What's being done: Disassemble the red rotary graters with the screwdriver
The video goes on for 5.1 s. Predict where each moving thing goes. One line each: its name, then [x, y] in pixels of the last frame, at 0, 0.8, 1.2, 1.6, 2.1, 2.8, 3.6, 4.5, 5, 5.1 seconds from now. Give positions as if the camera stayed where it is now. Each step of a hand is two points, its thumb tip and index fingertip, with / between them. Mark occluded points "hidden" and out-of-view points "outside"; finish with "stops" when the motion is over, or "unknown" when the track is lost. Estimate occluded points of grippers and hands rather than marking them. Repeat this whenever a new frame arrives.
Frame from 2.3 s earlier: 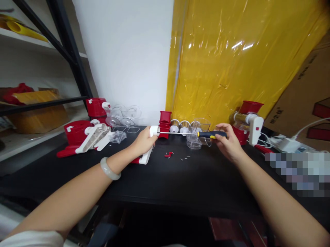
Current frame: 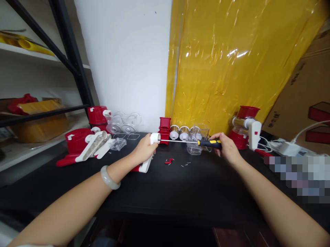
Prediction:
right hand: [217, 133]/[211, 139] [214, 142]/[216, 134] [212, 136]/[212, 139] [216, 132]/[210, 142] [214, 136]/[211, 139] [211, 136]/[208, 143] [214, 136]/[213, 137] [213, 142]/[216, 134] [213, 137]/[213, 138] [213, 136]/[214, 138]

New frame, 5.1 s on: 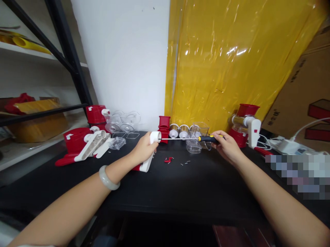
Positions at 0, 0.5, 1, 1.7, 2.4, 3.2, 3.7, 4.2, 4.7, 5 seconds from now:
black and yellow screwdriver: [199, 139] [201, 138] [202, 141] [202, 142] [199, 144] [196, 153] [195, 152] [198, 154] stops
white crank handle with red grip: [147, 156] [147, 156] [148, 151] [153, 152] [155, 155] [152, 149] [153, 149] [152, 150] [161, 152] [163, 152]
left hand: [155, 144]/[156, 140] [156, 144]/[157, 140] [160, 147]/[158, 136] [164, 152]/[163, 143] [162, 158]/[166, 154] [167, 150]/[161, 142] [161, 139]/[164, 138] [153, 139]/[160, 135] [166, 158]/[168, 143] [168, 156]/[169, 142]
right hand: [213, 134]/[214, 136] [215, 133]/[216, 136] [216, 135]/[218, 137] [217, 135]/[218, 137] [209, 137]/[212, 140] [205, 155]/[208, 153] [206, 156]/[209, 154] [183, 149]/[184, 152] [166, 149]/[165, 155] [168, 148]/[166, 152]

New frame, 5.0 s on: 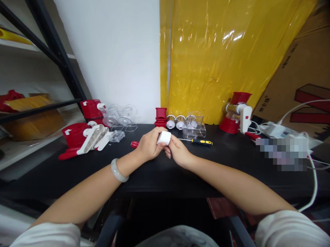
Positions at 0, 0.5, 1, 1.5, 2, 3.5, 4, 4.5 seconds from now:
white crank handle with red grip: [160, 141] [159, 138] [147, 144] [153, 140] [157, 138] [153, 145] stops
white plastic crank cover: hidden hidden [174, 132] [173, 134] [169, 138] [105, 140] [106, 140] [108, 140]
left hand: [165, 144]/[166, 132] [159, 140]/[161, 127] [161, 129]/[157, 129] [157, 141]/[159, 129] [159, 141]/[163, 132] [105, 135]/[98, 131] unknown
right hand: [165, 137]/[163, 141] [169, 136]/[169, 143] [183, 123]/[185, 131] [180, 125]/[182, 133] [175, 129]/[177, 137] [168, 136]/[169, 142] stops

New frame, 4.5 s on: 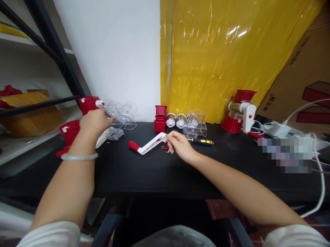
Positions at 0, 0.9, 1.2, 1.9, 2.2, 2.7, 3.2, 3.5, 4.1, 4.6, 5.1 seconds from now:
white crank handle with red grip: [151, 143] [155, 139] [156, 140] [159, 140] [159, 141] [159, 142] [159, 142] [158, 143] [158, 141] [160, 135] [163, 134]
left hand: [121, 119]/[111, 120] [155, 145]/[155, 142] [158, 146]/[157, 143] [163, 148]/[162, 145] [163, 148]/[162, 144] [162, 148]/[163, 144] [162, 147]/[161, 145] [163, 147]/[161, 146] [164, 146]/[161, 145] [162, 140]/[161, 139] [165, 139]/[164, 137]
right hand: [166, 136]/[167, 142] [165, 149]/[161, 145] [166, 143]/[163, 142] [165, 140]/[166, 141] [165, 141]/[166, 141] [166, 141]/[167, 142] [165, 142]/[165, 143] [165, 143]/[165, 143] [165, 143]/[164, 143] [165, 141]/[165, 141] [163, 138]/[165, 139]

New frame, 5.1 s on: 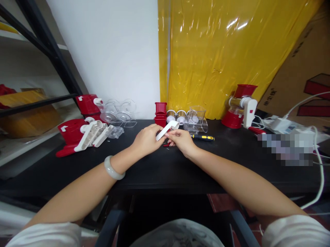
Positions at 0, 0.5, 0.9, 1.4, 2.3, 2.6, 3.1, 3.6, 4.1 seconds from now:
white crank handle with red grip: [164, 131] [165, 131] [166, 132] [164, 131] [163, 133] [165, 135] [164, 139] stops
left hand: [166, 136]/[165, 134] [165, 138]/[167, 133] [165, 138]/[167, 134] [165, 137]/[167, 133] [163, 139]/[164, 135] [165, 141]/[168, 137] [166, 143]/[171, 136] [164, 143]/[170, 135] [162, 144]/[170, 136]
right hand: [164, 134]/[166, 136] [168, 137]/[170, 135] [168, 137]/[170, 137] [169, 137]/[170, 136] [173, 133]/[174, 127] [170, 135]/[170, 127] [170, 137]/[167, 132] [170, 139]/[166, 132] [170, 140]/[164, 134]

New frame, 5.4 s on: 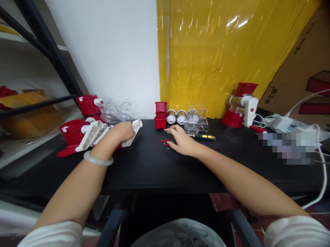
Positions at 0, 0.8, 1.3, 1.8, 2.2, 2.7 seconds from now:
white crank handle with red grip: [130, 135] [118, 140] [117, 140] [115, 137] [113, 134] [113, 134]
left hand: [132, 133]/[130, 133] [128, 140]/[118, 140] [129, 136]/[114, 139] unknown
right hand: [169, 142]/[164, 131] [168, 144]/[164, 136] [168, 144]/[164, 137] [176, 143]/[163, 140] [174, 140]/[163, 137] [189, 109]/[199, 97]

